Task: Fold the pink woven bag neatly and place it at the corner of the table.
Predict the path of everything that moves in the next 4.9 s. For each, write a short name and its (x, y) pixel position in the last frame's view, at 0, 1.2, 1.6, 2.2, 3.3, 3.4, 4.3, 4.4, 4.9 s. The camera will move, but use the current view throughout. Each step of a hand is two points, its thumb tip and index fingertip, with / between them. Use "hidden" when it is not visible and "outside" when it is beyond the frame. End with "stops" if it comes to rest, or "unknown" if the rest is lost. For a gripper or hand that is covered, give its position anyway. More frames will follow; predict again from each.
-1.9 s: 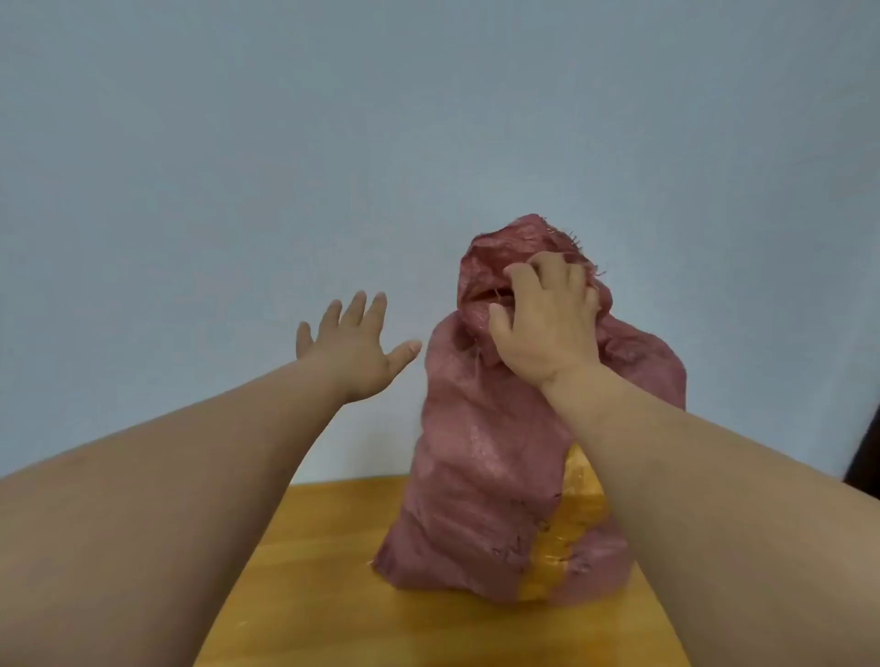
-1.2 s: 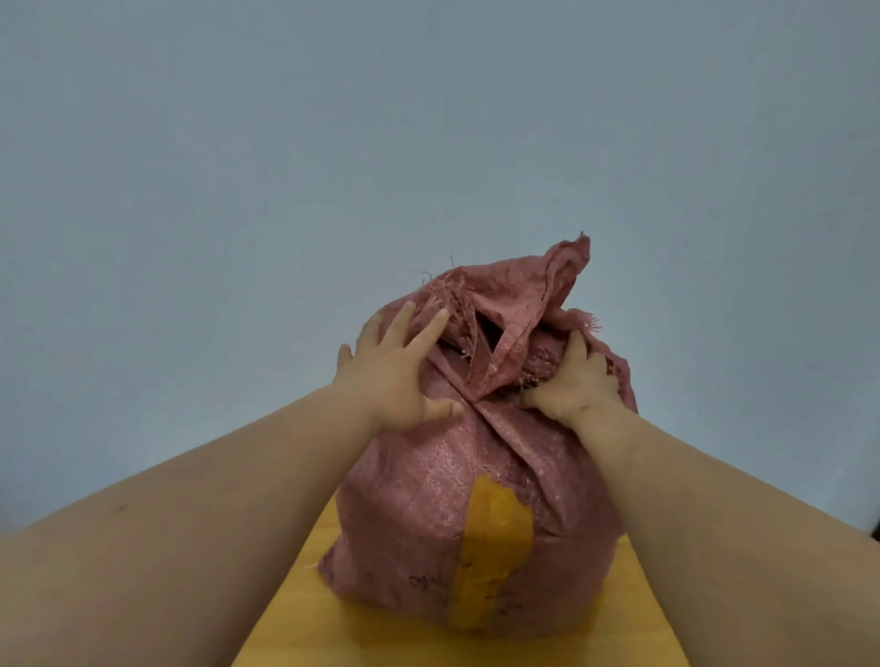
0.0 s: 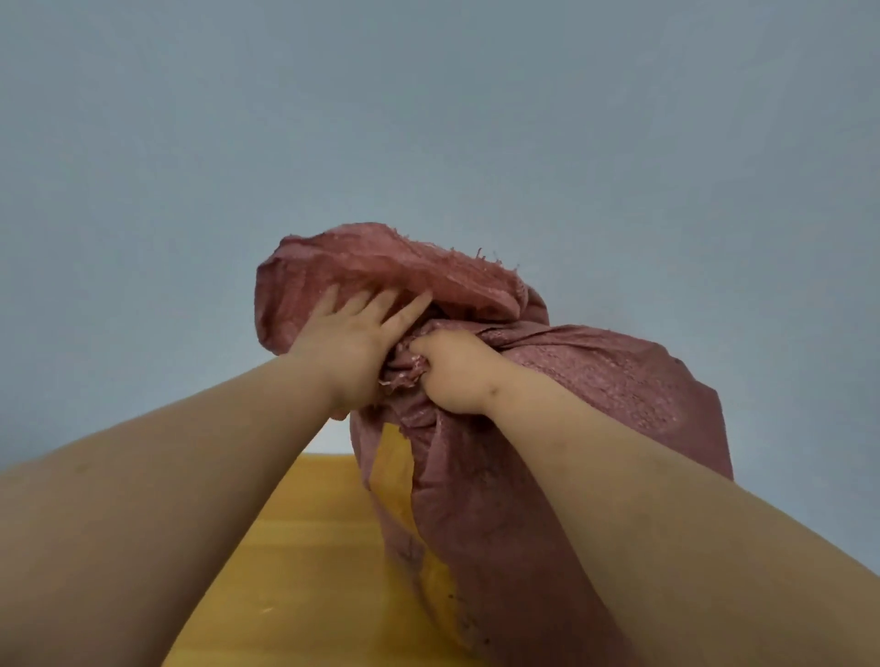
pink woven bag with yellow tape: (516, 426) (505, 452) (517, 475) (525, 493) (489, 515) (487, 516) (468, 494) (468, 489) (528, 479)
left hand: (387, 386)/(425, 288) (339, 428)/(356, 447) (418, 558)/(455, 567) (345, 495)/(389, 542) (399, 547)/(354, 519) (395, 542)/(367, 511) (362, 505)/(375, 456) (369, 500)/(377, 454) (427, 486)/(448, 476)
right hand: (425, 370)/(412, 382) (670, 327)/(648, 318) (526, 284)/(507, 285) (413, 423)/(403, 419) (606, 422)/(627, 475) (604, 428)/(622, 476) (593, 442)/(607, 430) (595, 435)/(609, 414) (621, 342)/(616, 342)

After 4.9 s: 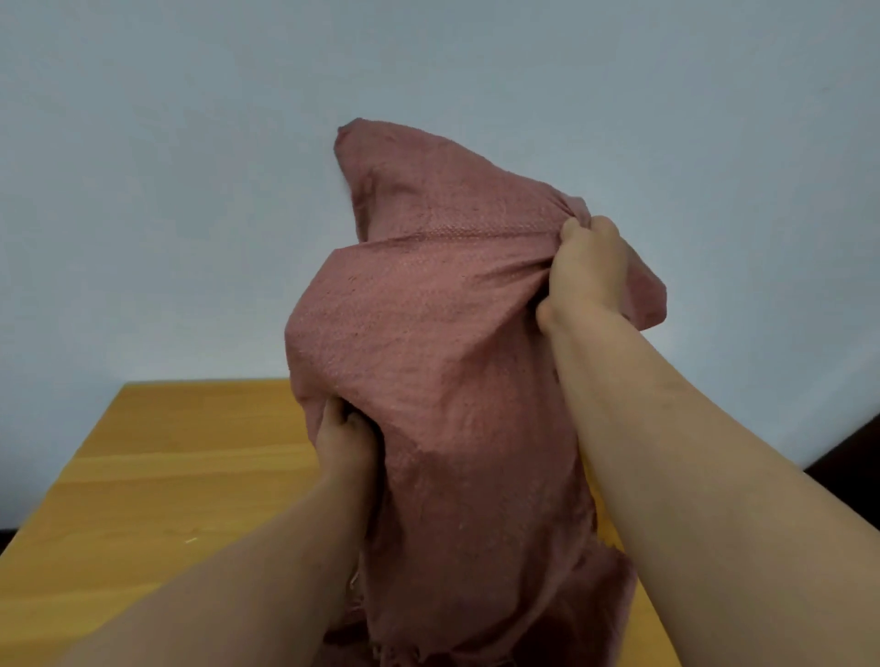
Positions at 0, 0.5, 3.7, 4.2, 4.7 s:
pink woven bag with yellow tape: (461, 392) (462, 379) (426, 277) hidden hidden
left hand: (352, 406)/(374, 395) (369, 402)/(343, 390) (251, 133)/(283, 170) unknown
right hand: (569, 233)/(563, 233) (549, 263)/(546, 264) (649, 151)/(644, 140) unknown

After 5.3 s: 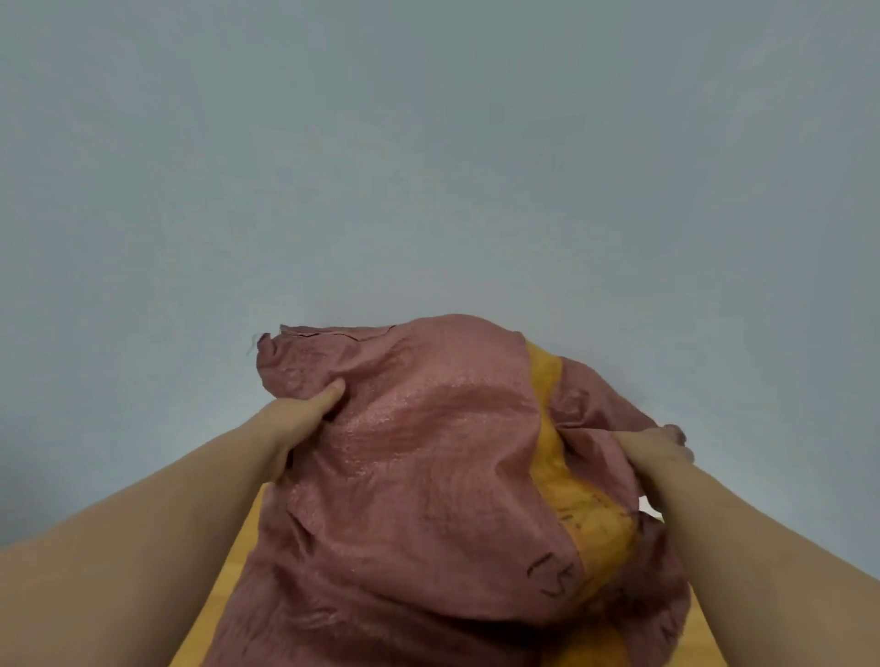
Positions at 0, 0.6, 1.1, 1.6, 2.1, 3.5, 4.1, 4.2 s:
pink woven bag with yellow tape: (454, 488) (465, 463) (465, 458) (455, 494) (455, 397) (469, 431) (515, 304) (502, 304)
left hand: (355, 383)/(335, 415) (333, 339)/(366, 341) (377, 271)/(392, 329) (347, 389)/(342, 314) (328, 239)/(354, 204) (439, 277)/(444, 262) (459, 93)/(471, 92) (449, 78)/(450, 83)
right hand: (575, 432)/(658, 436) (629, 265)/(611, 257) (590, 247)/(587, 260) (548, 424)/(542, 380) (601, 173)/(585, 171) (550, 338)/(606, 286) (657, 113)/(666, 81) (658, 82)/(669, 48)

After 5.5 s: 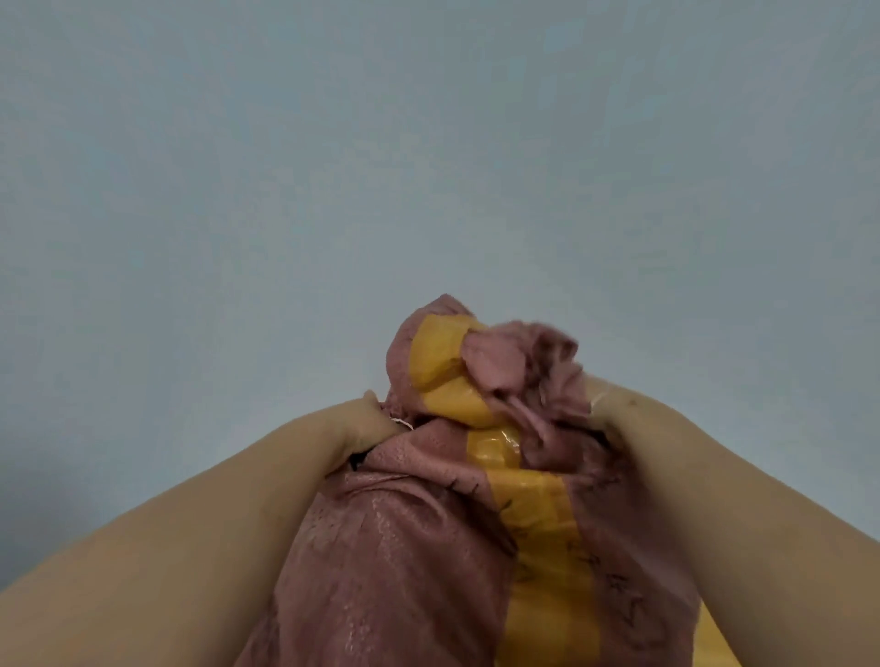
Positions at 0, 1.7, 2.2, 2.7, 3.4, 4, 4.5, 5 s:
pink woven bag with yellow tape: (481, 509) (501, 464) (501, 505) (489, 443) (490, 479) (491, 432) (483, 481) (484, 469)
left hand: (427, 436)/(395, 421) (424, 333)/(395, 327) (418, 461)/(412, 473) (370, 340)/(373, 341) (367, 392)/(372, 408) (406, 272)/(414, 313) (376, 380)/(365, 391) (432, 493)/(376, 428)
right hand: (534, 422)/(539, 407) (564, 321)/(554, 334) unknown

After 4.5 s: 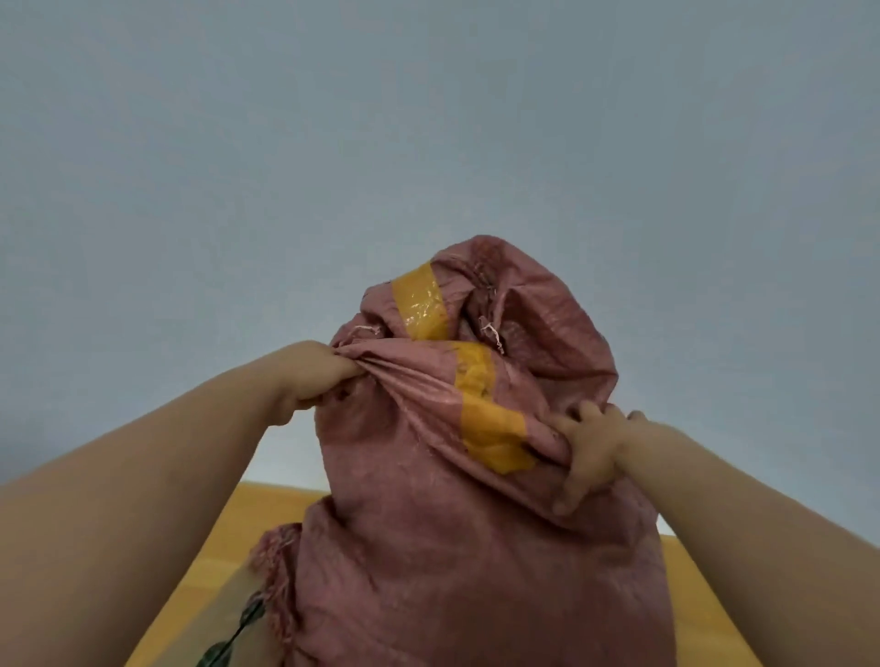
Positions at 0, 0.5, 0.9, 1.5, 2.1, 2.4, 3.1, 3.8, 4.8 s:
pink woven bag with yellow tape: (481, 468) (482, 456) (481, 463) (476, 481) (490, 422) (481, 440) (486, 482) (482, 461) (461, 503)
left hand: (370, 364)/(357, 376) (429, 479)/(373, 413) (360, 397)/(353, 404) (374, 413)/(368, 440) (384, 352)/(388, 351) (357, 342)/(366, 334) (361, 398)/(365, 393) (403, 366)/(408, 375) (365, 426)/(355, 446)
right hand: (550, 515)/(538, 409) (556, 299)/(549, 314) (554, 316)/(547, 307) (559, 472)/(568, 471) (552, 336)/(553, 331) (540, 359)/(540, 338) (528, 400)/(536, 376) (528, 353)/(521, 359) (508, 465)/(548, 443)

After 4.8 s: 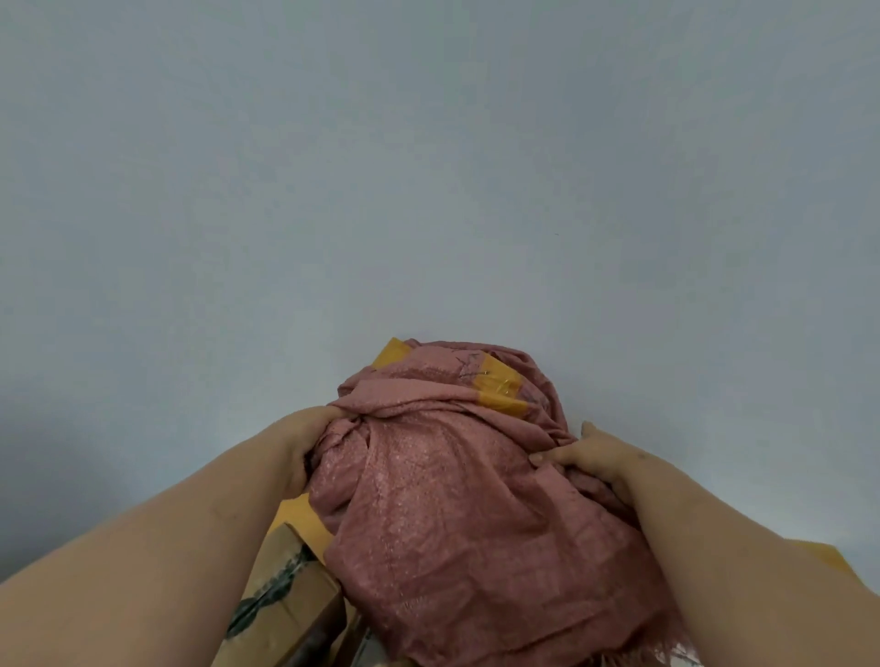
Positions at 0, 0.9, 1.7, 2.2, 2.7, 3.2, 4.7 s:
pink woven bag with yellow tape: (474, 502) (472, 365) (492, 518) (470, 442) (479, 426) (477, 377) (679, 559)
left hand: (368, 417)/(358, 437) (344, 300)/(343, 309) (409, 504)/(404, 510) (377, 418)/(393, 400) (375, 373)/(378, 366) (406, 294)/(401, 303) (549, 522)/(525, 496)
right hand: (528, 462)/(571, 435) (552, 300)/(551, 284) (523, 478)/(546, 461) (520, 384)/(519, 358) (539, 355)/(548, 327) (552, 318)/(574, 272) (722, 499)/(714, 479)

